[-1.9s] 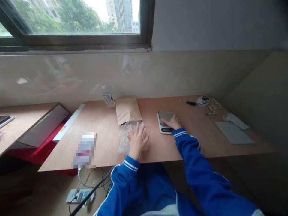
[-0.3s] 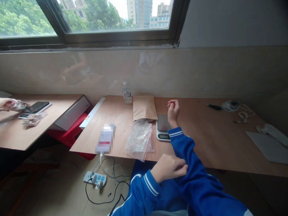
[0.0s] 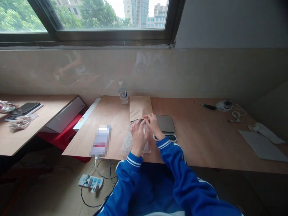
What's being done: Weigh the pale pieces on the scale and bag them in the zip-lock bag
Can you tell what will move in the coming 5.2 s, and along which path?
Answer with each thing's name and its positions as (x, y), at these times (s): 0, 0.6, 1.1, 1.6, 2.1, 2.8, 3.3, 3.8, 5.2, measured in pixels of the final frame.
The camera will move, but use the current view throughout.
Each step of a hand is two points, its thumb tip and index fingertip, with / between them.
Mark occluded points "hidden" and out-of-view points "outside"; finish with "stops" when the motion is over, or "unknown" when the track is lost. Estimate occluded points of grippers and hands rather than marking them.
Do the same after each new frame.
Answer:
small cluster of pale pieces: hidden hidden hidden hidden hidden hidden (173, 144) (173, 145) (179, 130)
left hand: (146, 129)/(146, 121) (140, 131)/(142, 129) (137, 114)/(133, 110) (141, 116)/(142, 115) (140, 117)/(141, 117) (141, 118)/(142, 117) (139, 116)/(140, 116) (139, 117)/(140, 116) (134, 119)/(133, 117)
right hand: (148, 119)/(144, 117) (147, 110)/(145, 110) (149, 110)/(148, 110) (150, 117)/(148, 117) (150, 121)/(149, 119) (143, 123)/(146, 120) (171, 140)/(167, 135) (172, 143)/(168, 137) (181, 126)/(177, 125)

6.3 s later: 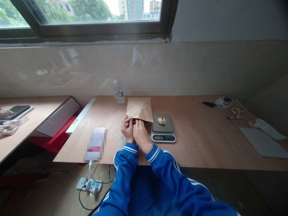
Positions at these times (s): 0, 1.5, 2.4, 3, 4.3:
bunch of pale tan slices: hidden (150, 129) (165, 125) (165, 126) hidden
round pale piece: hidden (148, 154) (148, 154) (147, 153) (158, 124)
left hand: (132, 120)/(131, 118) (132, 119)/(132, 118) (131, 119)/(131, 117) (131, 120)/(131, 117) (104, 141)/(89, 143)
right hand: (135, 126)/(134, 120) (153, 132)/(149, 128) (167, 129)/(165, 122) (149, 157)/(143, 150) (159, 126)/(158, 122)

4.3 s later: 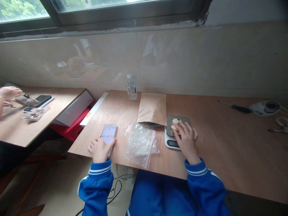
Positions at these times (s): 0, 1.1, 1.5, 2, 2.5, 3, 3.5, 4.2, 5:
smartphone: (107, 137) (100, 142) (100, 142) (102, 138) (106, 141) (109, 143) (109, 143) (108, 141) (104, 138)
left hand: (114, 138)/(99, 138) (138, 138)/(136, 130) (148, 143)/(149, 137) (111, 137)/(90, 136) (113, 143)/(97, 138) (114, 146)/(100, 139) (112, 151)/(99, 140) (116, 145)/(100, 137) (114, 136)/(99, 131)
right hand: (175, 131)/(174, 125) (180, 131)/(186, 123) (179, 132)/(183, 121) (193, 136)/(196, 126) (122, 145)/(117, 135) (118, 150)/(109, 143) (113, 160)/(105, 159) (148, 138)/(139, 133) (181, 133)/(187, 122)

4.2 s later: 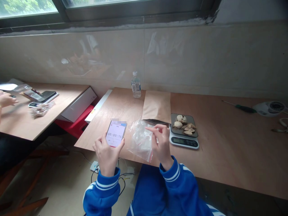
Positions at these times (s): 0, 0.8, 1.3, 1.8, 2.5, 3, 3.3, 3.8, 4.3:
smartphone: (115, 136) (110, 133) (108, 137) stops
clear zip-lock bag with red seal: (142, 140) (142, 140) (142, 140) (142, 140) (142, 140) (148, 136) (150, 138) (159, 151) (167, 155)
left hand: (122, 139)/(106, 131) (119, 132)/(104, 127) (151, 144)/(151, 133) (148, 144)/(147, 133) (154, 142)/(157, 134) (154, 125)/(156, 122) (155, 132)/(151, 127) (155, 141)/(153, 139) (152, 145)/(151, 139)
right hand: (155, 133)/(146, 128) (185, 130)/(192, 119) (185, 129)/(192, 119) (190, 131)/(187, 127) (202, 143)/(198, 135) (200, 124)/(192, 118) (201, 129)/(194, 122) (174, 146)/(169, 140) (172, 148)/(173, 150)

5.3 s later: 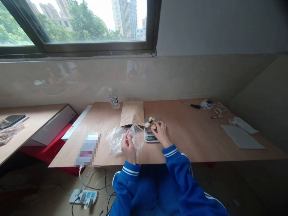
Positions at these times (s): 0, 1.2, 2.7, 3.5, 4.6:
small cluster of pale pieces: (152, 119) (152, 119) (152, 119) (152, 119) (132, 131)
bunch of pale tan slices: (154, 127) (139, 142) (140, 143) hidden hidden
round pale piece: (148, 125) (148, 125) (146, 122) (135, 136) hidden
right hand: (153, 128)/(153, 123) (142, 134)/(138, 135) (149, 125)/(149, 125) (135, 136)/(131, 134) (133, 133)/(132, 132)

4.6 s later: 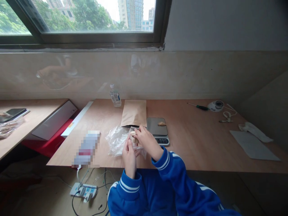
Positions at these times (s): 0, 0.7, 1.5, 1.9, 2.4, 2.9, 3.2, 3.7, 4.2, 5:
clear zip-lock bag with red seal: (137, 144) (140, 142) (140, 141) (140, 141) (146, 145) (149, 146) (150, 148) stops
left hand: (130, 139)/(129, 135) (129, 139)/(127, 135) (130, 141)/(128, 135) (133, 147)/(128, 136) (134, 141)/(133, 135) (137, 143)/(137, 145) (139, 144)/(140, 147) (138, 139)/(139, 140) (135, 140)/(136, 142) (137, 141)/(137, 139)
right hand: (135, 135)/(133, 134) (163, 125)/(159, 123) (154, 136)/(151, 128) (145, 148)/(149, 134) (161, 144)/(153, 140) (167, 140)/(159, 142) (164, 141)/(159, 145) (163, 140)/(162, 140) (166, 141)/(163, 138) (168, 141)/(166, 140)

